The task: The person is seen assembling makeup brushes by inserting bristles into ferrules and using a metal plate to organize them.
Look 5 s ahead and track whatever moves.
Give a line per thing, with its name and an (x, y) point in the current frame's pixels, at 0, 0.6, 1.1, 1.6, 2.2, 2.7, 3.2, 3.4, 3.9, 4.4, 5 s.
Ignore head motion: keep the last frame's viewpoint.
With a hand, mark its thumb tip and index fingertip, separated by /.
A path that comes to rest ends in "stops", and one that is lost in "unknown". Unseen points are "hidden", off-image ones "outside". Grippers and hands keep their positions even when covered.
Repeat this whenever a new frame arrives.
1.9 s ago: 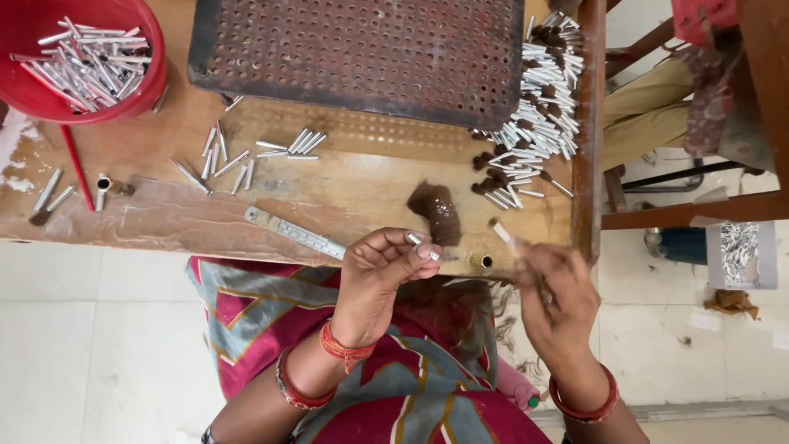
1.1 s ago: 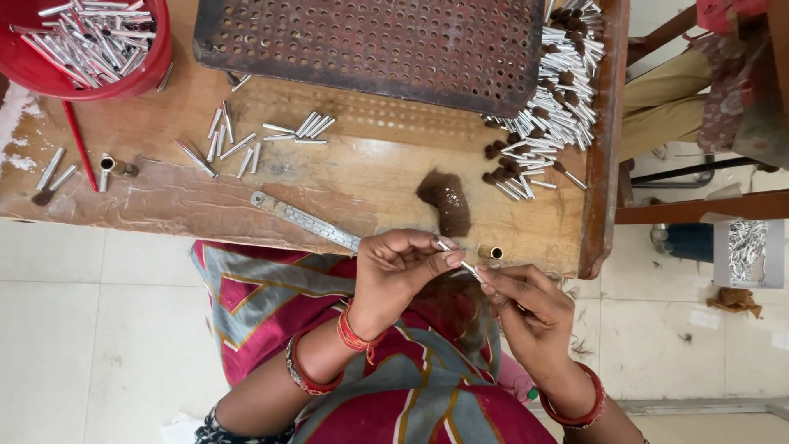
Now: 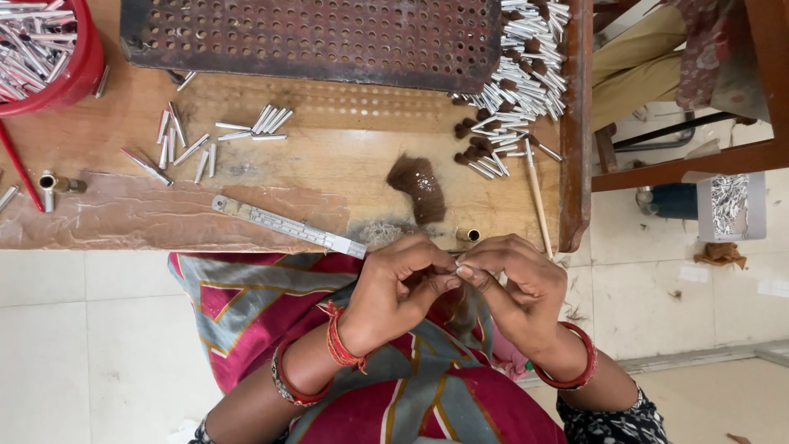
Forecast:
silver metal ferrule: (455, 268) (458, 282) (460, 291) (449, 276) (453, 273) (448, 264) (453, 287) (452, 291) (455, 295) (454, 295) (427, 292)
small tuft of brown bristles: hidden hidden hidden (450, 267) (454, 263) (448, 260) hidden hidden hidden hidden (428, 282)
left hand: (451, 282)/(451, 269) (449, 295)/(457, 282) (448, 299)/(455, 284) (446, 291)/(439, 269) (448, 291)/(439, 262) (440, 280)/(443, 266) (447, 301)/(447, 289) (446, 304)/(447, 293) (445, 307)/(452, 296) (445, 310)/(449, 297) (423, 301)/(423, 288)
right hand: (463, 271)/(464, 264) (469, 284)/(469, 279) (478, 293)/(470, 285) (457, 286)/(459, 268) (457, 288)/(467, 274) (472, 272)/(469, 257) (460, 292)/(459, 286) (463, 295)/(461, 290) (466, 296)/(464, 294) (472, 296)/(464, 297) (436, 302)/(438, 277)

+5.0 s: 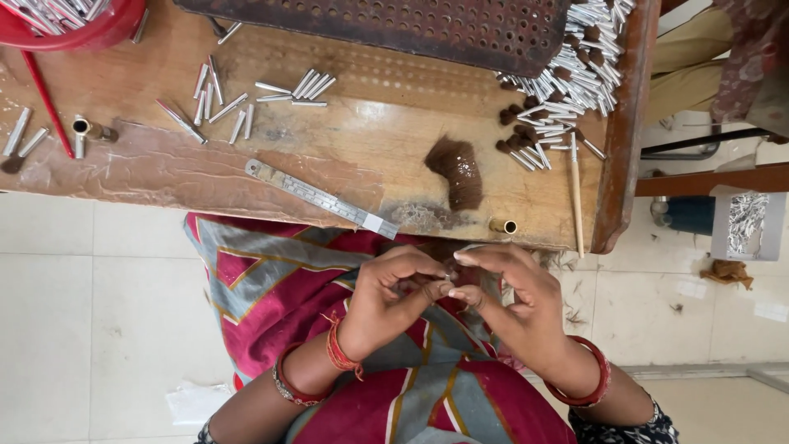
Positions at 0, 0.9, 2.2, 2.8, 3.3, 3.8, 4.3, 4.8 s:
silver metal ferrule: (450, 279) (436, 266) hidden hidden hidden hidden hidden (443, 283)
left hand: (444, 287)/(447, 274) (427, 277)/(430, 264) (435, 305)/(435, 294) (433, 304)/(438, 292) (437, 310)/(442, 299) (437, 307)/(441, 297) (435, 304)/(439, 296) (433, 294)/(438, 286)
right hand: (460, 289)/(465, 264) (455, 274)/(454, 256) (464, 273)/(463, 269) (466, 252)/(470, 251) (472, 272)/(467, 270) (467, 281)/(464, 273) (462, 285)/(461, 275) (455, 288)/(450, 278)

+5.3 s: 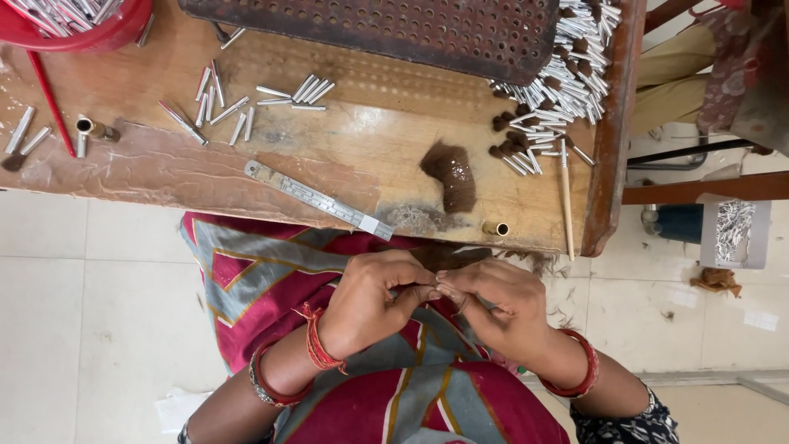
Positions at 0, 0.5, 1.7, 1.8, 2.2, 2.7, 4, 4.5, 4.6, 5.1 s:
silver metal ferrule: hidden hidden (431, 265) (433, 260) (436, 261) (446, 270) (451, 273) (435, 259) (426, 255) (447, 280)
small tuft of brown bristles: hidden hidden hidden hidden hidden (468, 277) (477, 284) (467, 268) (469, 253) (461, 227)
left hand: (426, 290)/(433, 283) (427, 293)/(434, 286) (430, 265)/(433, 253) (427, 260)/(432, 246) (427, 263)/(424, 251) (433, 271)/(428, 261) (435, 275)/(429, 264) (422, 262)/(415, 254) (412, 259)/(406, 249) (427, 277)/(430, 268)
right hand: (451, 287)/(448, 277) (452, 292)/(450, 281) (468, 288)/(472, 263) (453, 289)/(461, 266) (449, 276)/(459, 267) (458, 276)/(473, 273) (469, 282)/(485, 279) (479, 275)/(485, 268) (485, 261)/(491, 253) (451, 301)/(461, 274)

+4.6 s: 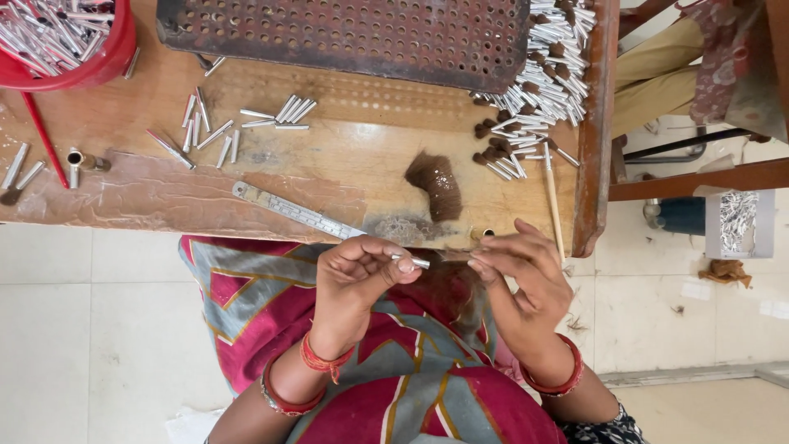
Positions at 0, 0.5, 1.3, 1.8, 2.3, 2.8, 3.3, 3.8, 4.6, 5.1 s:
silver metal ferrule: (412, 260) (434, 285) (379, 214) (328, 150) stops
small tuft of brown bristles: (455, 257) (447, 231) (447, 231) (447, 231) (447, 231) (447, 236) (447, 240) (448, 243) (455, 260) (467, 268)
left hand: (403, 265)/(396, 256) (419, 282)/(422, 273) (362, 229)/(375, 215) (417, 274)/(404, 203) (439, 243)/(411, 175) (448, 224)/(475, 141) (452, 228)/(477, 151) (446, 215)/(452, 154) (442, 269)/(442, 264) (448, 277)/(452, 269)
right hand: (474, 263)/(478, 255) (442, 305)/(449, 278) (475, 259)/(487, 234) (490, 281)/(501, 215) (459, 282)/(481, 224) (470, 257)/(457, 243) (466, 256)/(456, 248) (464, 258)/(454, 240) (463, 279)/(461, 266) (495, 303)/(495, 290)

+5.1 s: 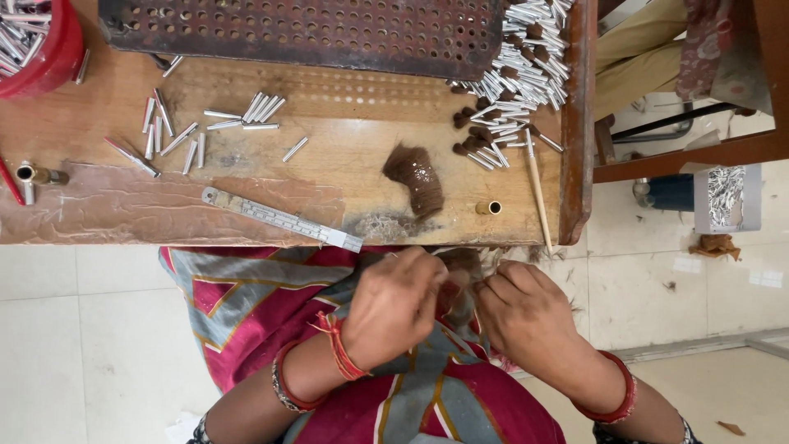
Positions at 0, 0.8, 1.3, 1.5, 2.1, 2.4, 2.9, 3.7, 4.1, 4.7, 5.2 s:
small tuft of brown bristles: (446, 271) (467, 282) (496, 251) (493, 249) (497, 239) (495, 241) (499, 247) (488, 247) (478, 238) (476, 236) (478, 231)
small brass cylinder cup: (489, 207) (489, 207) (489, 207) (489, 207) (487, 237) (488, 241) (491, 249) (480, 248) (472, 239) (468, 237) (470, 232)
left hand: (430, 280)/(432, 272) (459, 285)/(463, 285) (463, 302)/(459, 286) (479, 264)/(465, 231) (468, 251)/(483, 227) (470, 250)/(484, 229) (467, 260)/(486, 231) (462, 258)/(470, 213) (471, 261)/(459, 221) (471, 253)/(459, 224) (455, 249)/(459, 225)
right hand: (481, 302)/(480, 288) (471, 295)/(476, 279) (529, 263)/(531, 260) (521, 258)/(523, 251) (512, 244)/(508, 236) (503, 247)/(501, 238) (500, 260)/(507, 236) (475, 259)/(481, 233) (481, 250)/(479, 227) (481, 250)/(479, 225) (470, 248)/(474, 217)

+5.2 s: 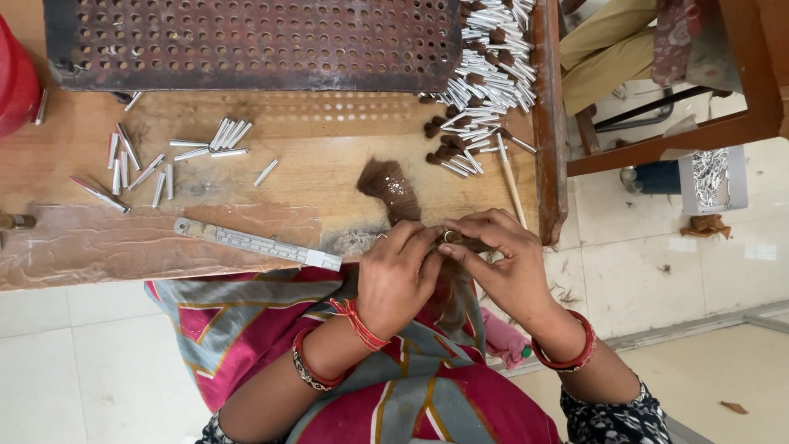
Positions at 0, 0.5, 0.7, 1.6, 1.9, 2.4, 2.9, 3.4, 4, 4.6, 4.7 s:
silver metal ferrule: (265, 171) (265, 171) (265, 171) (265, 171) (265, 171) (335, 227) (408, 285) (427, 293) (417, 277) stops
small tuft of brown bristles: (451, 236) (461, 243) (456, 265) (453, 286) (440, 284) (441, 282) (437, 281) (443, 289) (434, 280) (435, 288) hidden
left hand: (434, 254)/(435, 230) (449, 266)/(436, 243) (441, 275)/(453, 271) (438, 284)/(437, 285) (440, 294)/(442, 293) (291, 191)/(283, 182) (403, 276)/(406, 265) (420, 281)/(420, 274) (410, 270)/(408, 262) stops
right hand: (447, 252)/(449, 221) (469, 244)/(468, 235) (472, 265)/(469, 257) (457, 300)/(453, 266) (452, 304)/(447, 283) (464, 289)/(456, 277) (457, 294)/(452, 282) (454, 300)/(452, 282) (443, 289)/(436, 273) (444, 295)/(435, 269) (439, 298)/(433, 262)

